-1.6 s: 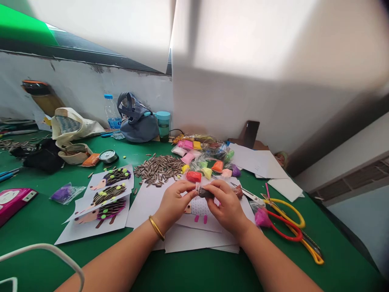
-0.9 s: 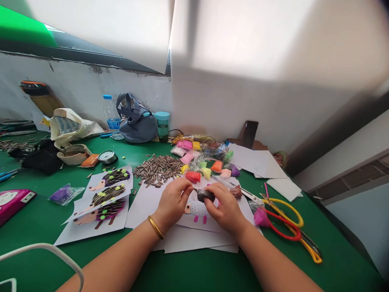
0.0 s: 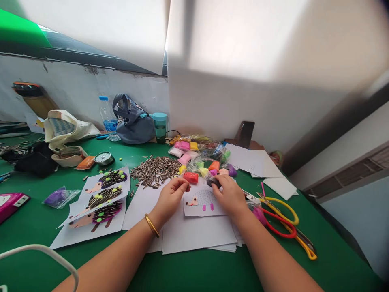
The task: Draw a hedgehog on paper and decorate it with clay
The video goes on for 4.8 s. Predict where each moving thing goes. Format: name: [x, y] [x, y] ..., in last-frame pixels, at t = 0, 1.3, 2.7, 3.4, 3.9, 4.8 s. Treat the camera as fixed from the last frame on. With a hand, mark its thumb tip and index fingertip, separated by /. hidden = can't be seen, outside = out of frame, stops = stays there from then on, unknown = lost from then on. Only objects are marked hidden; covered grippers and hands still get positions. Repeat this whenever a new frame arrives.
small bit of dark clay: [188, 186] [195, 193] [198, 198] [200, 197] [201, 196] hidden
left hand: [188, 183]/[189, 186] [195, 191]/[193, 184] [198, 194]/[194, 187] [201, 196]/[197, 188] [197, 191]/[197, 187] [187, 198]/[192, 192]
right hand: [215, 184]/[213, 178] [196, 202]/[197, 193] [203, 200]/[200, 199] [205, 200]/[201, 201] [204, 197]/[204, 200] [207, 190]/[205, 188]

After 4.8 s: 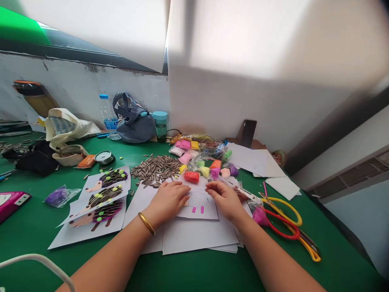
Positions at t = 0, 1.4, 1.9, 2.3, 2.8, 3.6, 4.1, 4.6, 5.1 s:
left hand: [187, 197]/[192, 191] [197, 199]/[195, 212] [196, 197]/[196, 206] [197, 198]/[197, 206] [199, 200]/[199, 203] [200, 198]/[201, 202] [201, 200]/[202, 208] [175, 181]/[177, 182] [175, 180]/[175, 182]
right hand: [208, 190]/[206, 187] [203, 197]/[197, 206] [206, 195]/[199, 197] [206, 196]/[199, 197] [204, 197]/[199, 196] [203, 199]/[198, 198] [203, 199]/[200, 202] [208, 198]/[206, 197] [210, 210]/[204, 200]

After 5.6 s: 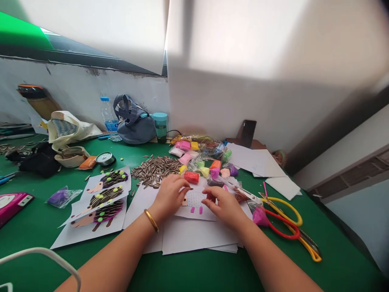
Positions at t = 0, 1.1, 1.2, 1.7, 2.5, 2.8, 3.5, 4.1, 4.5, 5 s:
hedgehog drawing with pink legs: [194, 205] [190, 221] [190, 220] [179, 216] stops
sunflower seed: [191, 188] [203, 205] [203, 203] [200, 204] [198, 206] [198, 206] [198, 205] [200, 204] [197, 214] [197, 214]
left hand: [188, 187]/[188, 189] [177, 217]/[178, 218] [177, 209]/[179, 212] [183, 197]/[187, 196] stops
right hand: [204, 200]/[202, 196] [207, 203]/[204, 204] [206, 202]/[203, 202] [204, 204]/[205, 208] [203, 206]/[204, 209] [203, 207]/[204, 210] [204, 206]/[205, 209] [206, 206]/[206, 209] [203, 214]/[204, 216] [204, 215]/[204, 217]

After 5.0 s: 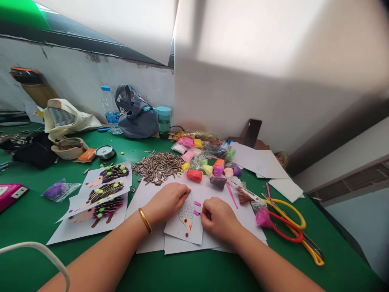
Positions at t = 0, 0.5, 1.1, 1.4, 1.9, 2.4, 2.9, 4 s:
sunflower seed: [200, 213] [200, 213] [199, 214] [203, 210] [214, 197] [200, 201] stops
left hand: [187, 196]/[191, 193] [187, 195]/[190, 194] [187, 195]/[190, 193] [187, 195]/[191, 194] [188, 194]/[191, 195] [198, 202]/[196, 204] [200, 204]/[197, 206] [201, 204]/[200, 204]
right hand: [206, 214]/[206, 217] [206, 214]/[206, 217] [207, 215]/[207, 218] [210, 211]/[210, 214] [219, 198]/[216, 198] [201, 202]/[200, 203] [200, 202]/[201, 207] [203, 203]/[204, 207]

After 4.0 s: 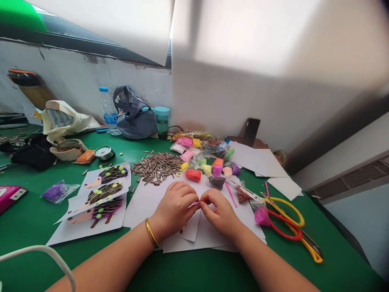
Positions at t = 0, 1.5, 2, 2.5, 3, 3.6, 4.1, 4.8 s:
left hand: [199, 204]/[198, 204] [200, 204]/[199, 203] [200, 203]/[203, 199] [201, 203]/[202, 202] [188, 187]/[188, 190] [189, 192]/[189, 194] [189, 194]/[190, 196] [191, 201]/[192, 203]
right hand: [201, 202]/[202, 206] [201, 202]/[202, 206] [201, 201]/[201, 208] [201, 201]/[200, 207] [202, 200]/[201, 201] [202, 200]/[197, 200] [205, 204]/[198, 202] [206, 209]/[199, 202]

